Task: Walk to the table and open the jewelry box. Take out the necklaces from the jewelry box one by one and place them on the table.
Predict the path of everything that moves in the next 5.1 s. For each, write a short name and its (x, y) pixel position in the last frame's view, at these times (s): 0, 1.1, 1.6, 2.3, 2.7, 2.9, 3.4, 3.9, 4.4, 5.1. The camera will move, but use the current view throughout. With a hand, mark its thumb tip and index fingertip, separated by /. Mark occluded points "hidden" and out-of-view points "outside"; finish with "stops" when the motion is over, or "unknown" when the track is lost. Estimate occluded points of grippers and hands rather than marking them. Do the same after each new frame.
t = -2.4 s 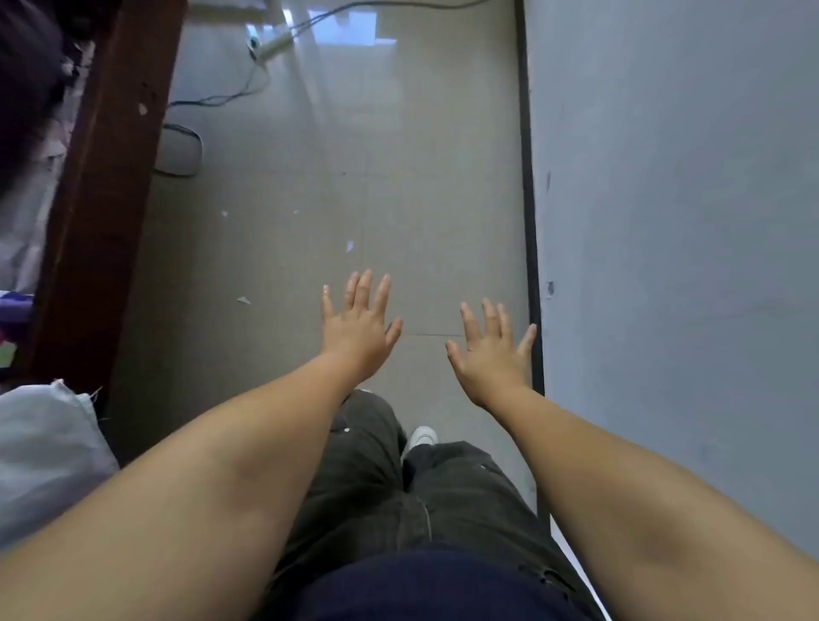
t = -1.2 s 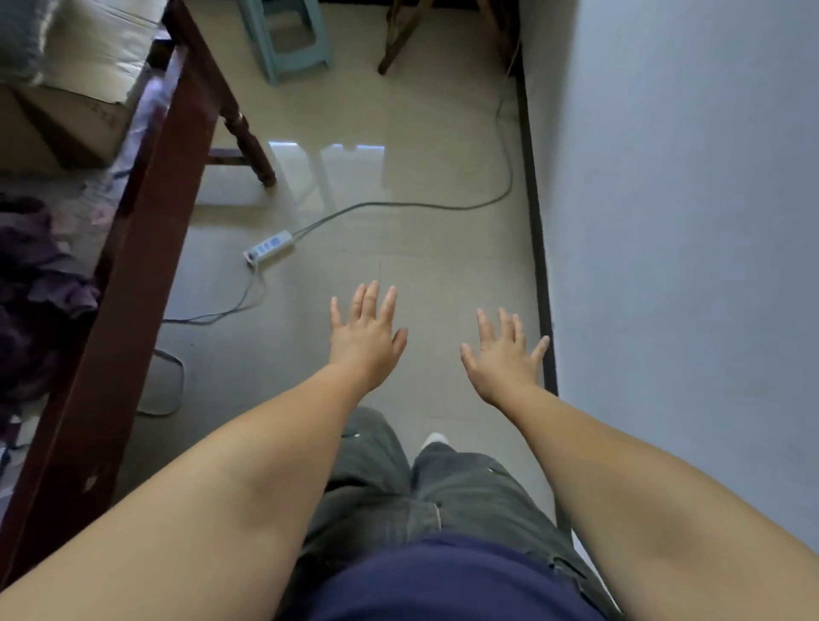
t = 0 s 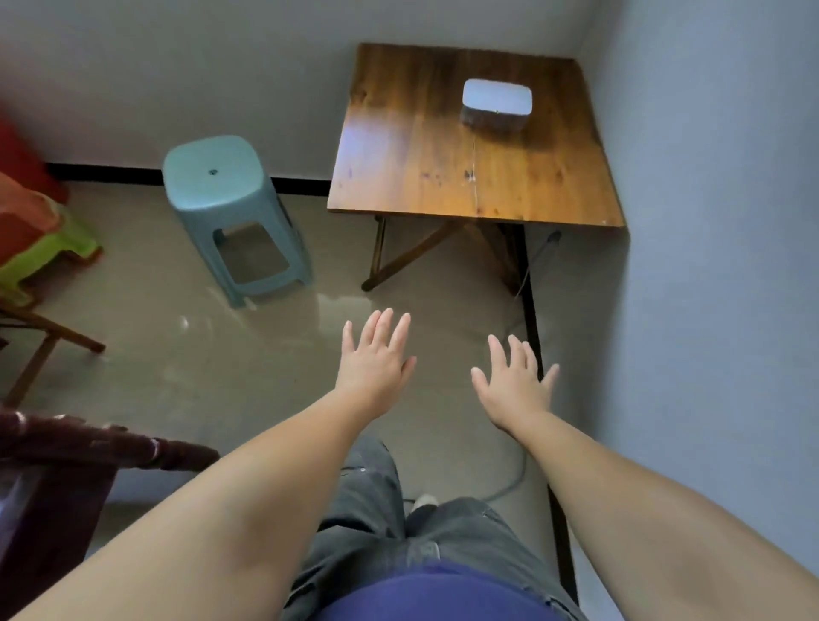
silver necklace with pale blue pendant: hidden hidden hidden (476, 99) (469, 105) (469, 106) (486, 40) (426, 91) (405, 127) (412, 117)
gold necklace with red pendant: hidden hidden hidden (493, 106) (493, 106) (493, 106) (493, 106) (493, 106) (493, 106) (492, 78)
left hand: (411, 350)/(402, 309) (472, 84)/(461, 91) (465, 92)/(473, 98) (464, 108)/(464, 107) (464, 111)/(463, 109) (464, 110)/(462, 109) (484, 74)/(484, 65) (423, 79)/(412, 89) (412, 128)/(406, 125) (473, 112)/(469, 114)
right hand: (478, 365)/(494, 334) (494, 125)/(496, 104) (502, 114)/(500, 100) (516, 65)/(515, 51) (476, 105)/(470, 109) (472, 109)/(471, 109) (485, 50)/(481, 51) (433, 134)/(431, 136) (406, 160)/(408, 167) (492, 105)/(494, 103)

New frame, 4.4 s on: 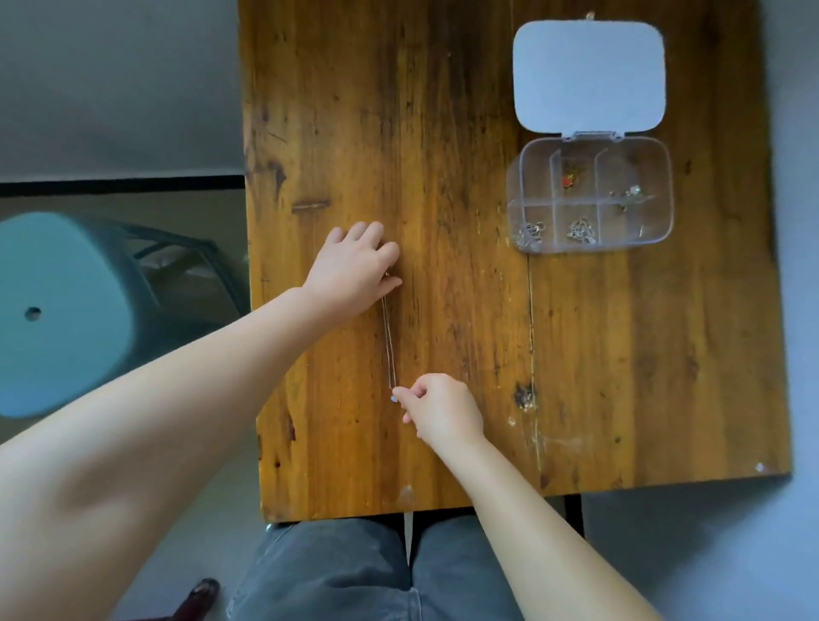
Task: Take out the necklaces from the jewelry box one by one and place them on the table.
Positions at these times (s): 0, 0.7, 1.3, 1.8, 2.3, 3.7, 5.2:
silver necklace with pale blue pendant: (388, 337) (431, 289) stops
gold necklace with red pendant: (569, 178) (596, 171) (636, 161) (460, 338) (487, 345) stops
thin necklace with white flower pendant: (628, 196) (628, 196) (628, 196) (628, 196) (628, 196) (656, 220) (507, 348)
left hand: (397, 273)/(383, 257) (532, 241)/(522, 236) (577, 172)/(564, 220) (469, 266)/(449, 267) (508, 260)/(514, 219) (651, 220)/(618, 260) (525, 244)/(520, 225)
right hand: (397, 382)/(402, 405) (565, 175)/(570, 162) (682, 127)/(672, 131) (457, 379)/(452, 395) (509, 327)/(510, 359) (681, 218)/(671, 213) (544, 240)/(524, 234)

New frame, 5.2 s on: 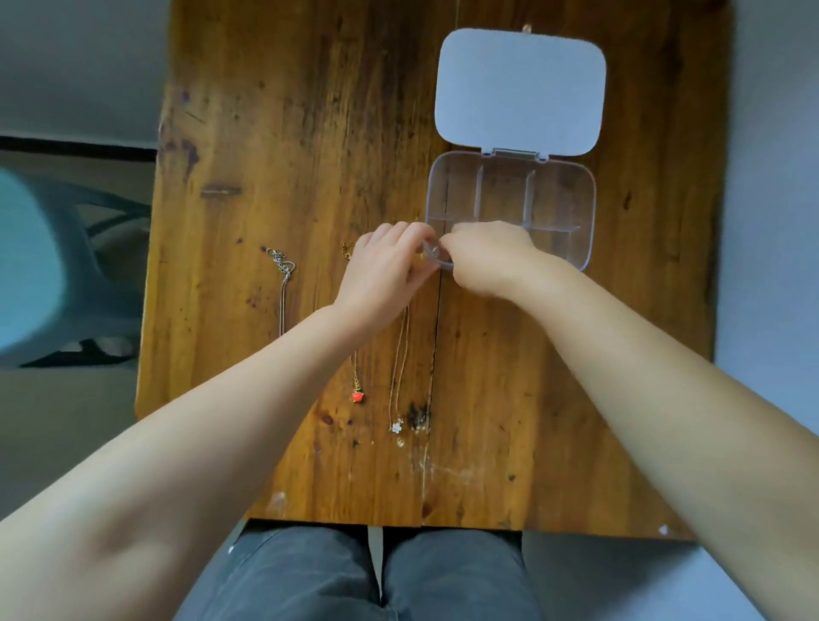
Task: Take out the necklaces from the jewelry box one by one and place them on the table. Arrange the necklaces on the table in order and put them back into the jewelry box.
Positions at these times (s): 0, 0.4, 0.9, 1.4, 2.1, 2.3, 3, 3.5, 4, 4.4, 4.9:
silver necklace with pale blue pendant: (283, 305) (283, 305) (283, 305) (283, 305) (283, 305) (283, 305) (283, 305) (283, 305) (283, 305) (213, 334) (331, 250)
silver necklace with round white pendant: hidden (442, 252) (495, 335) (471, 387) (471, 367) stops
silver necklace with small crystal pendant: (504, 251) (504, 251) (504, 251) (504, 251) (508, 259) (510, 259) (604, 362) (558, 392) (556, 378) stops
left hand: (433, 259)/(431, 238) (443, 265)/(442, 225) (470, 274)/(440, 299) (479, 327)/(486, 311) (456, 267)/(451, 261) (456, 266)/(449, 262) (594, 284)/(556, 305) (567, 326)/(576, 306) (280, 385)/(261, 380) (270, 384)/(269, 376) (290, 252)/(292, 261)
right hand: (456, 257)/(441, 249) (454, 252)/(442, 251) (527, 381)/(524, 368) (463, 436)/(467, 440) (532, 262)/(520, 267) (521, 266)/(510, 262) (616, 408)/(610, 409) (555, 443)/(539, 464) (339, 349)/(328, 354) (285, 384)/(272, 370) (438, 239)/(428, 235)

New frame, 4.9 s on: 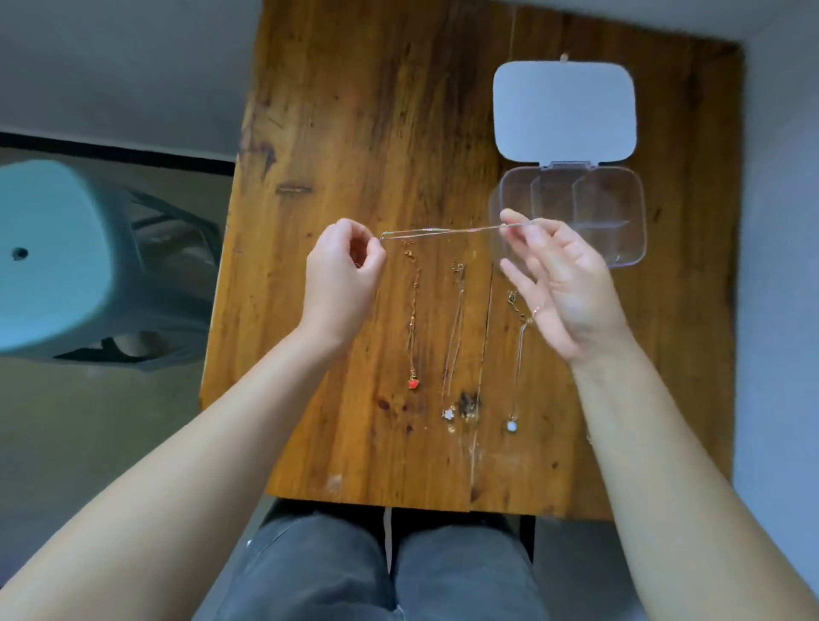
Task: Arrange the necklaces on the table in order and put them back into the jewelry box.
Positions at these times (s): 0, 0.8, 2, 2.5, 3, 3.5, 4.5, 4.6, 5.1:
silver necklace with pale blue pendant: (442, 232) (507, 206) stops
gold necklace with red pendant: (413, 314) (413, 314) (456, 242) (510, 223) (550, 210) stops
silver necklace with round white pendant: (518, 359) (518, 359) (518, 359) (518, 359) (518, 359) (508, 367) (510, 249) (522, 254) (522, 254)
left hand: (372, 242)/(373, 250) (491, 207)/(497, 178) (398, 235)/(398, 252) (555, 186)/(546, 195) (501, 315)/(515, 281) (490, 307)/(490, 310) (505, 217)/(514, 218) (510, 216)/(515, 218) (572, 321)/(608, 297)
right hand: (519, 231)/(513, 226) (533, 205)/(521, 194) (526, 244)/(527, 268) (581, 190)/(556, 189) (538, 378)/(528, 370) (519, 405)/(515, 405) (550, 225)/(544, 218) (579, 239)/(575, 228) (577, 429)/(592, 426)

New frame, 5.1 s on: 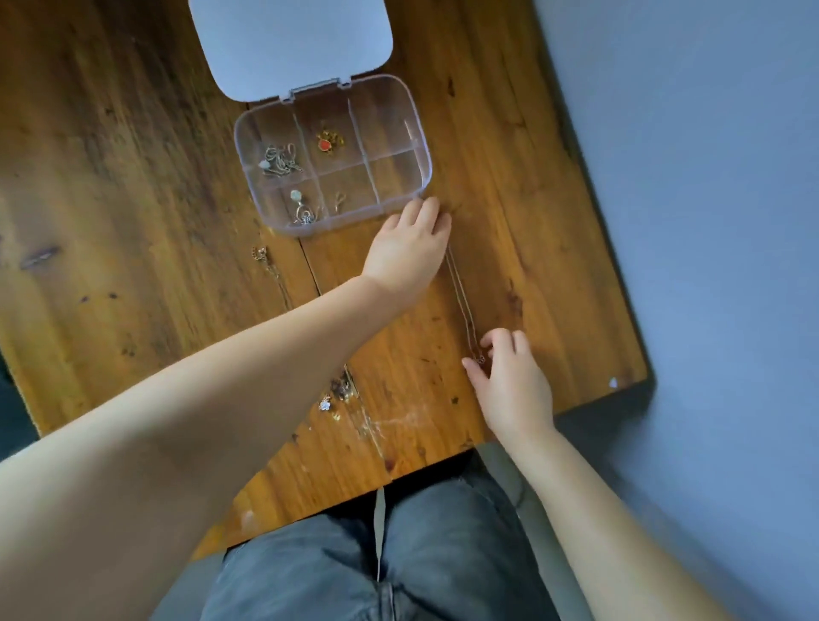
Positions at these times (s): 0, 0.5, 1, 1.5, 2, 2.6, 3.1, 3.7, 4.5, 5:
thin necklace with white flower pendant: (276, 282) (276, 282) (276, 282) (276, 282) (276, 282) (276, 282) (303, 337) (382, 331) (537, 246) (538, 265)
silver necklace with small crystal pendant: (462, 301) (461, 280) (389, 132) (377, 146) (356, 150) (356, 193) stops
left hand: (413, 249)/(438, 205) (411, 245)/(414, 247) (347, 122)/(357, 128) (337, 143)/(350, 144) (327, 150)/(336, 153) (249, 245)/(266, 246) (271, 271)/(273, 261) (343, 238)/(334, 237) (484, 145)/(493, 123) (222, 77)/(205, 58)
right hand: (463, 355)/(480, 343) (503, 269)/(487, 275) (400, 113)/(386, 105) (382, 130)/(373, 131) (359, 131)/(350, 132) (348, 300)/(338, 304) (328, 405)/(336, 396) (403, 365)/(408, 359) (555, 268)/(555, 269) (375, 18)/(376, 4)

